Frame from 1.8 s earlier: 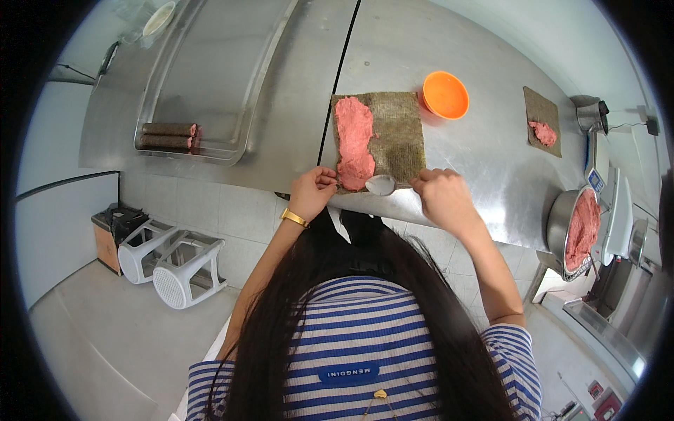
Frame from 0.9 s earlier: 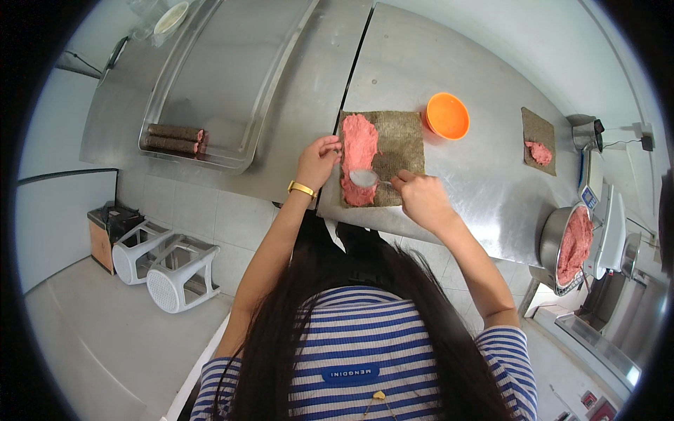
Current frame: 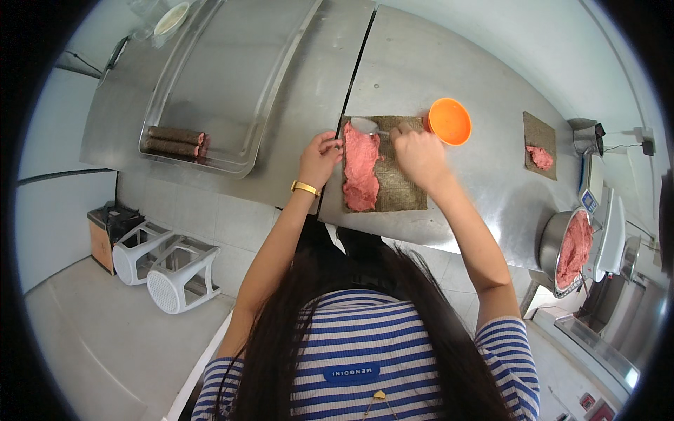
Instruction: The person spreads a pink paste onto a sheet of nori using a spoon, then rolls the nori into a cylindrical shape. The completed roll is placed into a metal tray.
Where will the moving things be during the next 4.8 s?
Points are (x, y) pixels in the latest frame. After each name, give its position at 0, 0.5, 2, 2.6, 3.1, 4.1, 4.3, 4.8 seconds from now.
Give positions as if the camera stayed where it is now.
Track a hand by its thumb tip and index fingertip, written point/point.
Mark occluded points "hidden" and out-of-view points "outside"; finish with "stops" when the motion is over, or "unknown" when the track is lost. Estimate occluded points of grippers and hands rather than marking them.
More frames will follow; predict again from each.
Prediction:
metal spoon: (370, 127) (368, 135) (371, 111) (366, 121) (370, 117) (383, 121) (388, 119) (396, 168)
left hand: (336, 148)/(334, 133) (336, 145)/(333, 130) (340, 136)/(332, 123) (337, 136)/(331, 124) (337, 135)/(331, 124) (336, 148)/(334, 138) (334, 144)/(332, 133) (402, 123)/(404, 109)
right hand: (404, 146)/(400, 138) (400, 143)/(399, 138) (402, 107)/(399, 108) (400, 116)/(398, 117) (405, 122)/(404, 121) (417, 129)/(415, 128) (424, 130)/(422, 130) (418, 192)/(410, 189)

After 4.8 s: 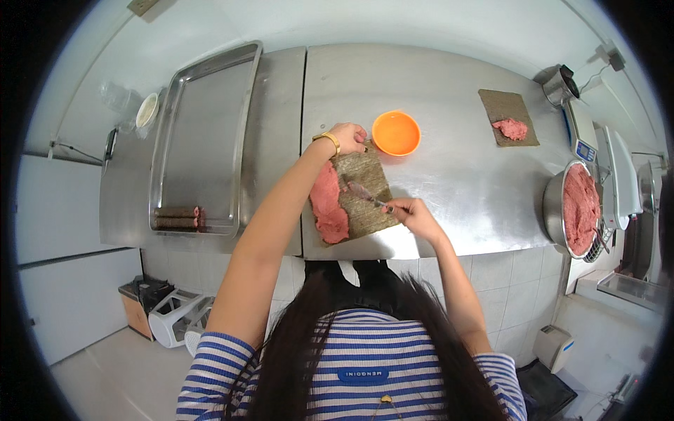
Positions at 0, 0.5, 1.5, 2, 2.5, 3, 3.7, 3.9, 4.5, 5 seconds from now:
metal spoon: (364, 194) (371, 202) (318, 150) (328, 152) (345, 160) (353, 188) (368, 200) (357, 164) (348, 182) (339, 159)
left hand: (360, 150)/(361, 136) (365, 153)/(361, 141) (306, 171)/(301, 169) (310, 170)/(302, 163) (322, 141)/(329, 136) (365, 148)/(362, 150) (312, 224)/(314, 216) (316, 224)/(314, 214) (319, 227)/(315, 217) (324, 222)/(322, 211)
right hand: (391, 210)/(384, 209) (394, 221)/(387, 219) (336, 130)/(336, 135) (346, 134)/(350, 137) (375, 167)/(367, 164) (378, 205)/(366, 195) (399, 223)/(391, 213) (385, 182)/(376, 173) (373, 192)/(359, 182) (377, 170)/(363, 162)

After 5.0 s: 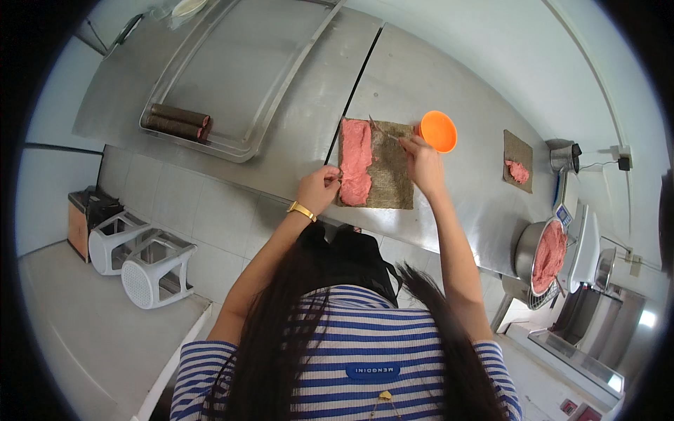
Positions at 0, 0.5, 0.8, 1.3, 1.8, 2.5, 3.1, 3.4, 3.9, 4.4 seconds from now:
metal spoon: (379, 129) (368, 155) (371, 174) (368, 138) (364, 170) (360, 164) (367, 176) (360, 199) (363, 201) (365, 208)
left hand: (336, 182)/(336, 171) (336, 177)/(338, 163) (332, 168)/(337, 154) (370, 123)/(376, 122) (368, 121)/(372, 119) (325, 164)/(332, 165) (332, 169)/(340, 168) (332, 174)/(341, 171) (331, 190)/(338, 185) (336, 199)/(337, 188)
right hand: (409, 155)/(400, 142) (397, 178)/(390, 167) (408, 189)/(396, 176) (403, 158)/(393, 145) (395, 189)/(387, 176) (390, 179)/(384, 166) (397, 197)/(397, 190) (384, 220)/(383, 208) (391, 222)/(388, 206) (388, 225)/(389, 220)

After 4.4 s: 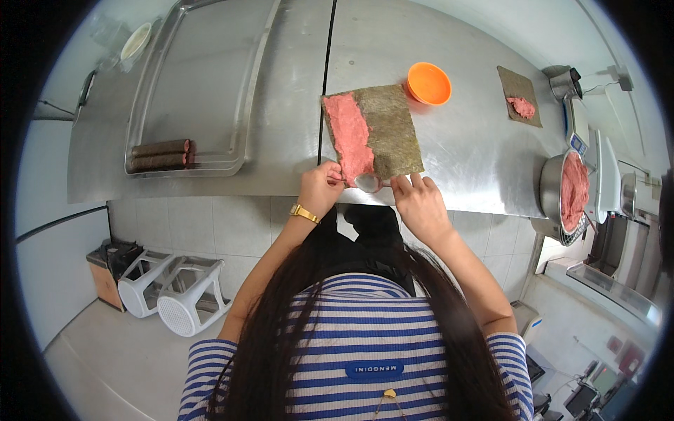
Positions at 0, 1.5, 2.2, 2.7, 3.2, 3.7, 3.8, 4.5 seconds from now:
metal spoon: (373, 183) (396, 169) (372, 163) (358, 122) (354, 107) (350, 97) (351, 97) (370, 100)
left hand: (342, 181)/(340, 169) (337, 182)/(337, 171) (337, 183)/(337, 172) (336, 185)/(336, 172) (329, 162)/(325, 145) (316, 103)/(314, 104) stops
right hand: (401, 196)/(402, 190) (428, 185)/(422, 169) (405, 173)/(398, 159) (393, 124)/(383, 114) (388, 109)/(381, 101) (382, 100)/(383, 102) (384, 100)/(385, 103) (407, 100)/(402, 97)

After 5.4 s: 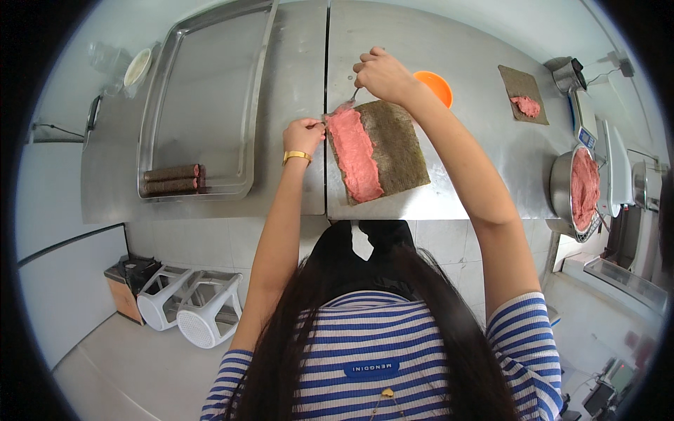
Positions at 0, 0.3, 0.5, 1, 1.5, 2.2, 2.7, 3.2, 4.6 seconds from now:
metal spoon: (349, 103) (370, 105) (370, 111) (374, 141) (388, 191) (382, 184) (384, 170) (375, 193) (368, 181)
left hand: (320, 124)/(321, 124) (316, 123)/(318, 121) (321, 102)/(324, 96) (375, 110)/(376, 99) (376, 108)/(377, 99) (331, 191)/(333, 184) (335, 190)/(343, 182) (336, 197)/(343, 188) (333, 197)/(342, 189)
right hand: (367, 81)/(364, 85) (394, 92)/(397, 94) (399, 109)/(400, 111) (403, 159)/(399, 155) (421, 212)/(413, 203) (410, 217)/(403, 198) (415, 209)/(405, 187) (409, 227)/(400, 207) (403, 196)/(396, 182)

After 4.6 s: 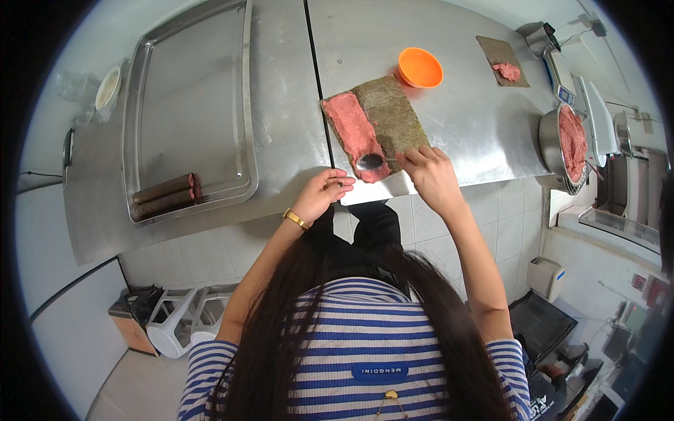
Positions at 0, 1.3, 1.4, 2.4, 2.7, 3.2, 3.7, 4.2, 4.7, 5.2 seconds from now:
metal spoon: (375, 161) (370, 149) (372, 152) (356, 124) (379, 156) (352, 112) (380, 155) (372, 151) (371, 152) (379, 171)
left hand: (339, 184)/(346, 174) (340, 173)/(340, 156) (341, 173)/(340, 156) (331, 155)/(328, 142) (330, 155)/(329, 141) (324, 143)/(321, 130) (324, 141)/(322, 129) (324, 143)/(326, 134) (329, 147)/(334, 141) (335, 157)/(341, 154)
right hand: (413, 171)/(404, 158) (406, 160)/(398, 148) (408, 163)/(400, 151) (392, 128)/(382, 121) (417, 157)/(404, 150) (386, 110)/(376, 103) (414, 139)/(399, 138) (412, 148)/(396, 145) (407, 152)/(396, 148) (422, 178)/(406, 170)

